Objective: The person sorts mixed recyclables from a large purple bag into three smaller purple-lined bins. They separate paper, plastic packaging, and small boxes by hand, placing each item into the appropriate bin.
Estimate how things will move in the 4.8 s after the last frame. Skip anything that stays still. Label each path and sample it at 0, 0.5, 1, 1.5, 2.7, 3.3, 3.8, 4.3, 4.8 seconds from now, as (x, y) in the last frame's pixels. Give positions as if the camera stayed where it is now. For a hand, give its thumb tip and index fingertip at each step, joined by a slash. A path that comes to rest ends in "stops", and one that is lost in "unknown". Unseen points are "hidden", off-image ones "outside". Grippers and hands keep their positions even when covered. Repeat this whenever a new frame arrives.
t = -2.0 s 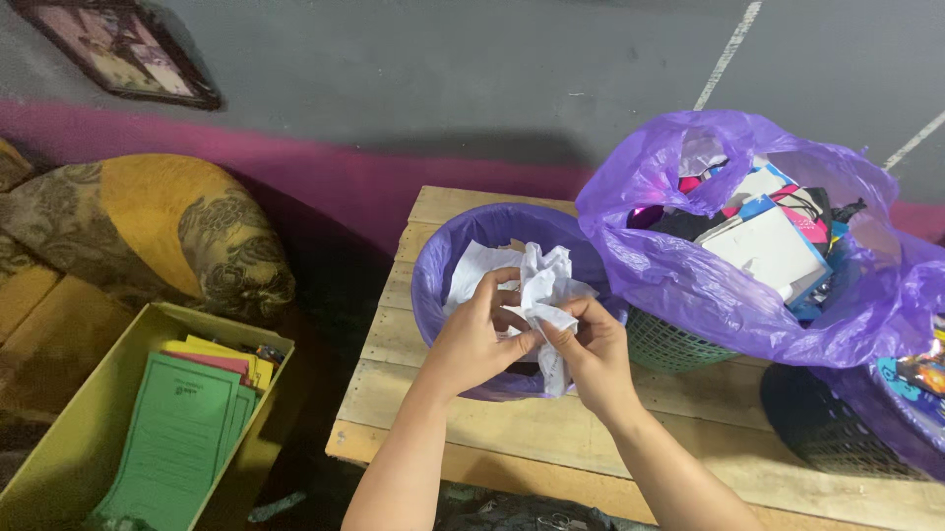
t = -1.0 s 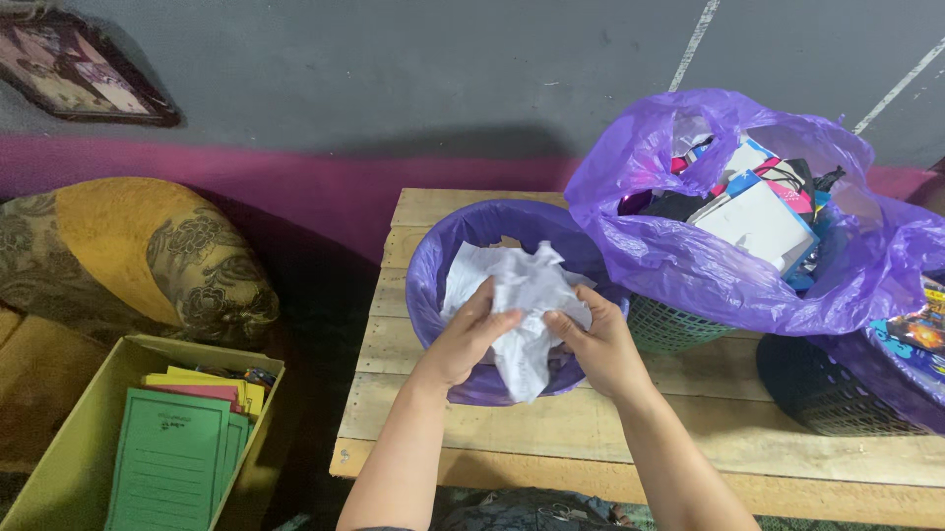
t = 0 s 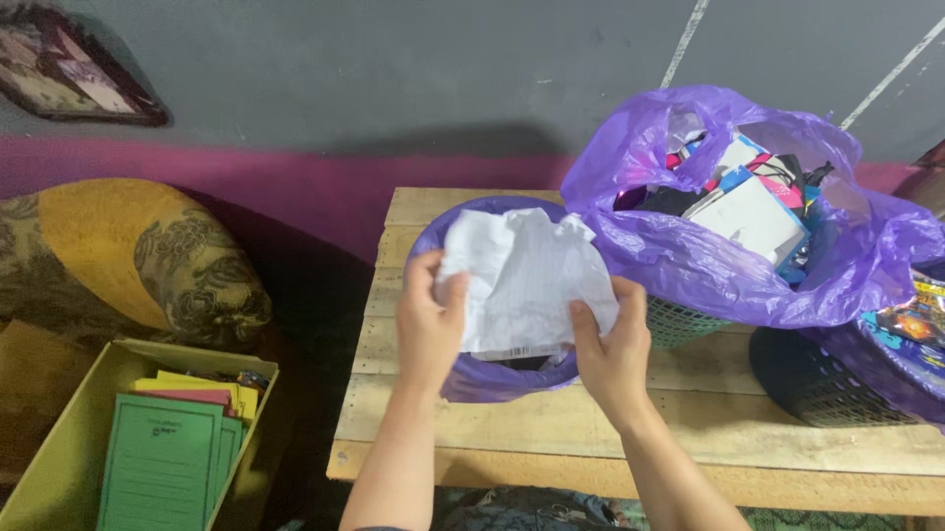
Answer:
large crumpled white paper sheet: (524, 283) (518, 297) (519, 293) (450, 287) stops
small white paper piece: hidden hidden hidden hidden (743, 164) (751, 248) (555, 288) (511, 303) (511, 303)
large purple plastic bag: (734, 221) (734, 221) (734, 221) (750, 220) (768, 230) (746, 217) stops
small purple-lined bin: (505, 301) (505, 301) (505, 301) (505, 301) (505, 301) (505, 301) (505, 301) (485, 290) (475, 297)
left hand: (466, 275)/(448, 254) (461, 277)/(445, 235) (510, 332)/(496, 314) (708, 261)/(713, 238) (711, 180)/(742, 126) (745, 216)/(769, 181) (569, 307)/(536, 258) (509, 365)/(518, 353) (671, 359)/(718, 315)
right hand: (579, 304)/(604, 283) (580, 317)/(596, 293) (534, 351)/(545, 339) (720, 321)/(716, 302) (767, 182)/(743, 167) (789, 232)/(769, 220) (601, 385)/(575, 333) (559, 351)/(542, 338) (732, 333)/(740, 297)

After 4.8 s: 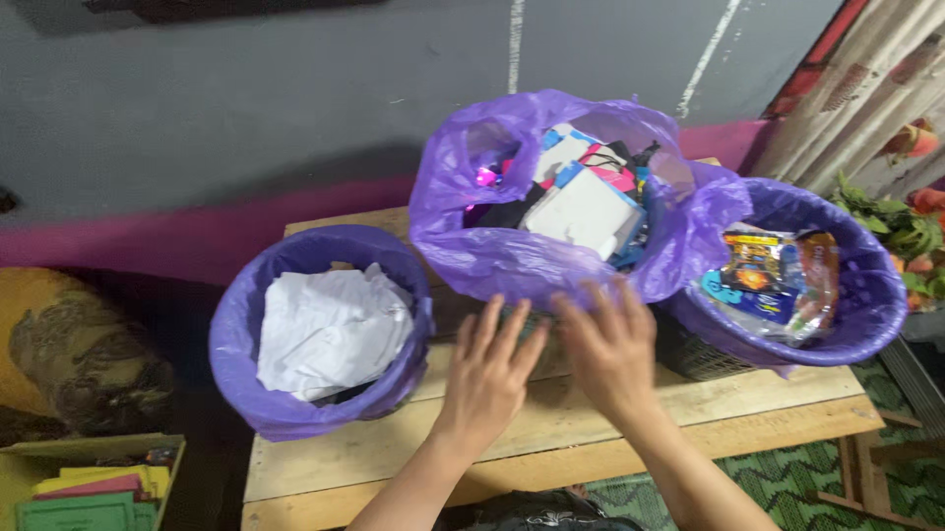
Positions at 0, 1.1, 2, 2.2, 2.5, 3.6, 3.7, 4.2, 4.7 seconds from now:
large purple plastic bag: (569, 207) (599, 260) (565, 259) (569, 257) (568, 259) (577, 277) (582, 278) (586, 277) (578, 282)
left hand: (516, 364)/(541, 317) (610, 370)/(628, 351) (571, 358)/(568, 335) (565, 368)/(570, 362) (580, 332)/(575, 324) (496, 245)/(486, 221) (503, 264)/(496, 240) (481, 322)/(473, 329) (465, 326)/(470, 341)
right hand: (567, 328)/(560, 294) (715, 310)/(729, 283) (701, 327)/(684, 308) (707, 285)/(698, 276) (668, 199)/(650, 176) (659, 199)/(660, 184) (651, 229)/(652, 209) (625, 375)/(609, 336) (627, 387)/(617, 369)

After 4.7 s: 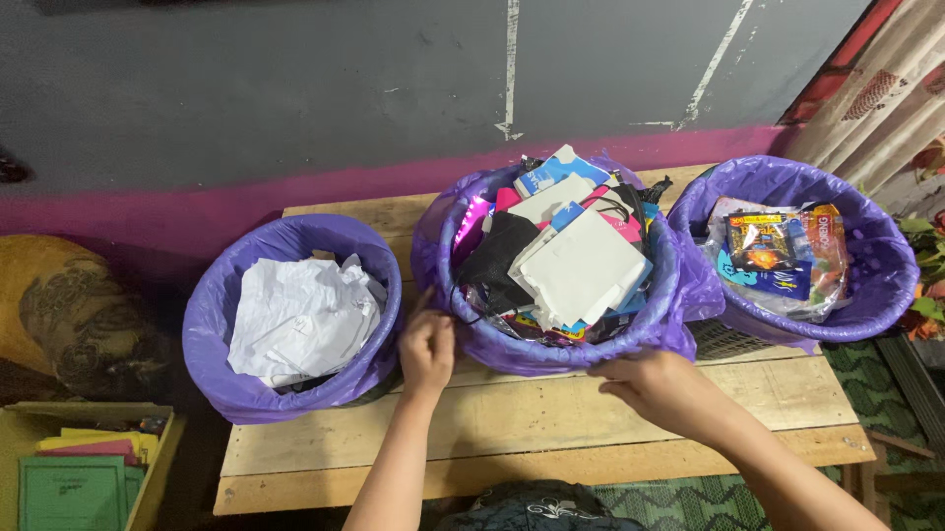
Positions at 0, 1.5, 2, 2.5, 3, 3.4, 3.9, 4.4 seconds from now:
large purple plastic bag: (561, 277) (529, 292) stops
small purple-lined bin: (294, 319) (291, 319) (339, 327) (322, 335) stops
white and grey cardboard piece: (582, 267) (582, 267) (582, 267) (587, 264) (593, 253) (580, 252) (371, 252) (351, 273)
blue and white face mask box: (588, 254) (588, 254) (588, 254) (579, 250) (579, 241) (570, 256) (335, 278) (305, 299)
left hand: (445, 315)/(451, 331) (361, 371)/(365, 342) (378, 424)/(389, 402) (446, 387)/(438, 347) (469, 330)/(470, 315) (440, 316)/(441, 275) (312, 260)/(319, 241) (298, 276)/(299, 254)
right hand: (604, 388)/(595, 369) (400, 371)/(369, 334) (421, 408)/(391, 373) (524, 328)/(540, 257) (562, 312)/(551, 254) (582, 297)/(589, 248) (390, 314)/(404, 251) (354, 357)/(392, 263)

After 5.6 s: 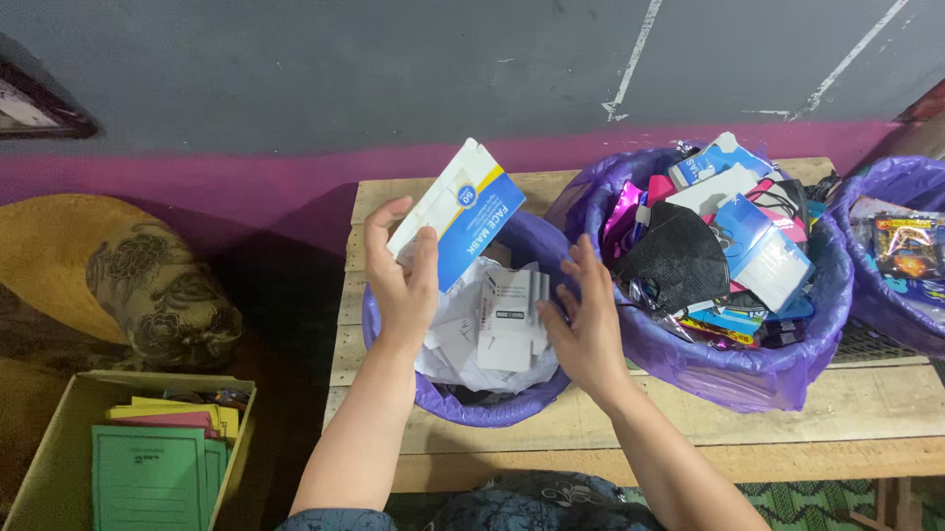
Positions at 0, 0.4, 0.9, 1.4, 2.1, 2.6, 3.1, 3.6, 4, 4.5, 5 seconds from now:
blue and white face mask box: (459, 215) (497, 299) (504, 310) (500, 333) stops
black face mask: (675, 257) (675, 257) (675, 257) (675, 257) (675, 257) (672, 256) (671, 252) (531, 316) (553, 303) stops
small grey and black printed packet: hidden hidden hidden hidden hidden hidden (704, 292) (704, 292) (704, 292) (694, 281) (712, 266)
left hand: (430, 230)/(409, 204) (475, 281)/(482, 240) (489, 268)/(482, 240) (490, 360)/(476, 342) (563, 304)/(570, 290) (611, 307)/(621, 282) (624, 276)/(629, 213) (467, 319)/(503, 303) (547, 328)/(579, 279) (612, 311)/(643, 291) (642, 298)/(666, 242)
right hand: (546, 308)/(586, 241) (521, 321)/(525, 285) (519, 323)/(514, 311) (531, 357)/(529, 354) (651, 263)/(655, 244) (678, 293)/(719, 238) (705, 263)/(718, 239) (542, 354)/(537, 324) (569, 331)/(567, 315) (666, 307)/(726, 240) (721, 271)/(760, 224)

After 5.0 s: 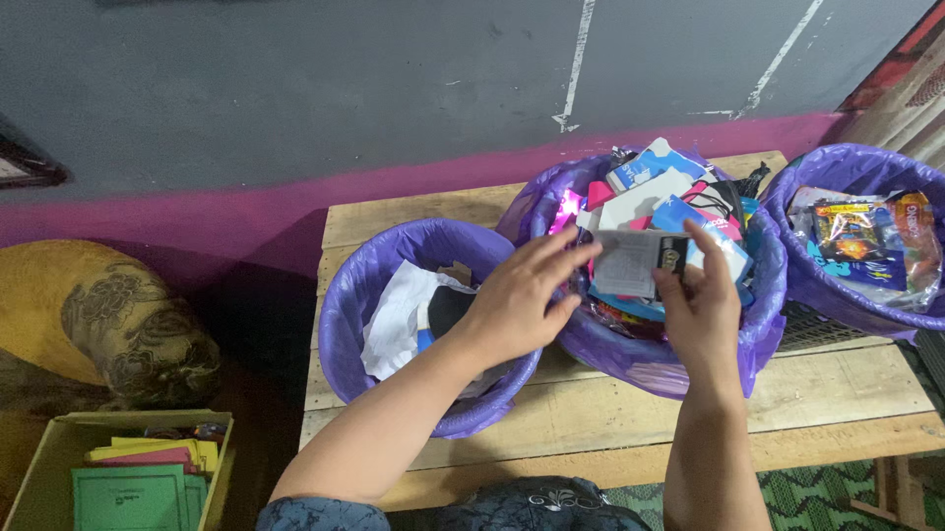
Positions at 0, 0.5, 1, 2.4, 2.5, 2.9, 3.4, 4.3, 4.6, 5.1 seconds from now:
small grey and black printed packet: (639, 264) (494, 311) (458, 327) (464, 330) (464, 330) (464, 330) (464, 330) (464, 330) (464, 330) hidden
blue and white packaging card: (700, 236) (700, 236) (700, 236) (660, 254) (659, 255) (660, 249) (659, 257) (543, 271) (467, 291) (383, 341)
flattened pink box with barcode: hidden (635, 290) (635, 290) (635, 290) (635, 290) (635, 290) (637, 296) (485, 251) (385, 278) (263, 281)
black face mask: hidden hidden hidden hidden hidden hidden hidden (459, 253) (369, 292) (278, 317)
flattened pink and white carton: hidden hidden hidden hidden hidden hidden hidden hidden (405, 332) (353, 287)
left hand: (579, 300)/(596, 244) (473, 275)/(479, 261) (459, 285)/(468, 276) (601, 312)/(611, 258) (602, 313)/(610, 257) (602, 315)/(610, 239) (603, 315)/(609, 233) (503, 288)/(500, 275) (411, 295)/(417, 283) (308, 293)/(299, 274)
right hand: (658, 268)/(691, 220) (531, 322)/(537, 266) (483, 333)/(482, 293) (669, 286)/(655, 204) (670, 287)/(641, 193) (671, 282)/(655, 205) (666, 289)/(650, 214) (547, 262)/(561, 228) (502, 281)/(514, 251) (472, 314)/(467, 281)

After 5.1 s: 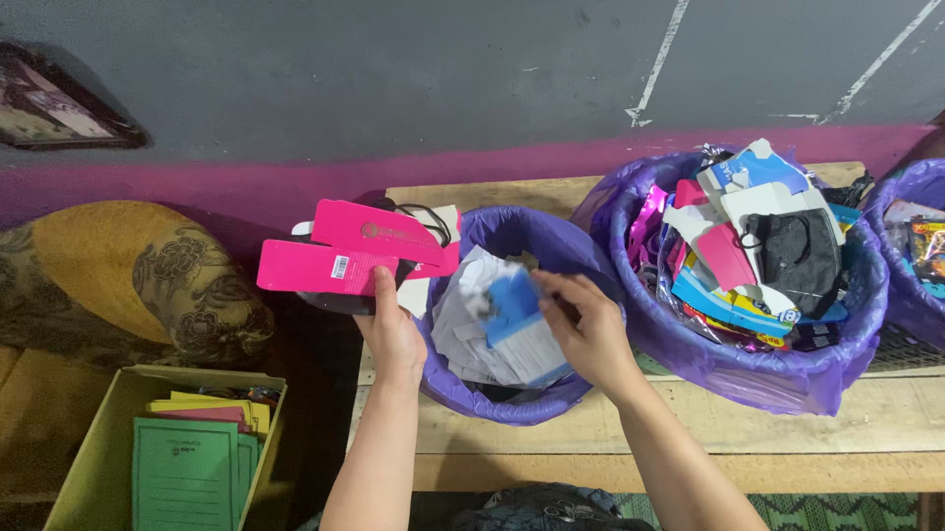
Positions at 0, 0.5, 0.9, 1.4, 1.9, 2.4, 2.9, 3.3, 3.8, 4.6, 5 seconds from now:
blue and white packaging card: (517, 322) (515, 373) stops
flattened pink box with barcode: (359, 254) (506, 288) (515, 281) (540, 267) (544, 270) (511, 333) (495, 346) stops
black face mask: (347, 292) (456, 293) (455, 277) (463, 258) (386, 240) (358, 250) (538, 276) (521, 289) (528, 278) stops
flattened pink and white carton: (421, 268) (441, 289) (457, 306) (477, 327) (453, 277) (442, 278) (500, 307) (418, 252) (388, 258) (455, 262) (494, 280)
left hand: (380, 271)/(368, 251) (502, 312)/(499, 297) (496, 311)/(501, 289) (456, 289)/(463, 276) (394, 273)/(394, 252) (372, 281)/(368, 262) (519, 336)/(505, 282) (442, 267)/(401, 235) (406, 273)/(359, 248) (462, 277)/(437, 246) (490, 299)/(468, 262)
right hand: (544, 305)/(541, 271) (530, 320)/(551, 295) (553, 298)/(556, 289) (580, 287)/(581, 283) (580, 281)/(587, 262) (541, 310)/(538, 291) (557, 298)/(561, 301) (552, 296)/(549, 309) (569, 304)/(569, 250) (512, 328)/(520, 284) (517, 326)/(535, 288)

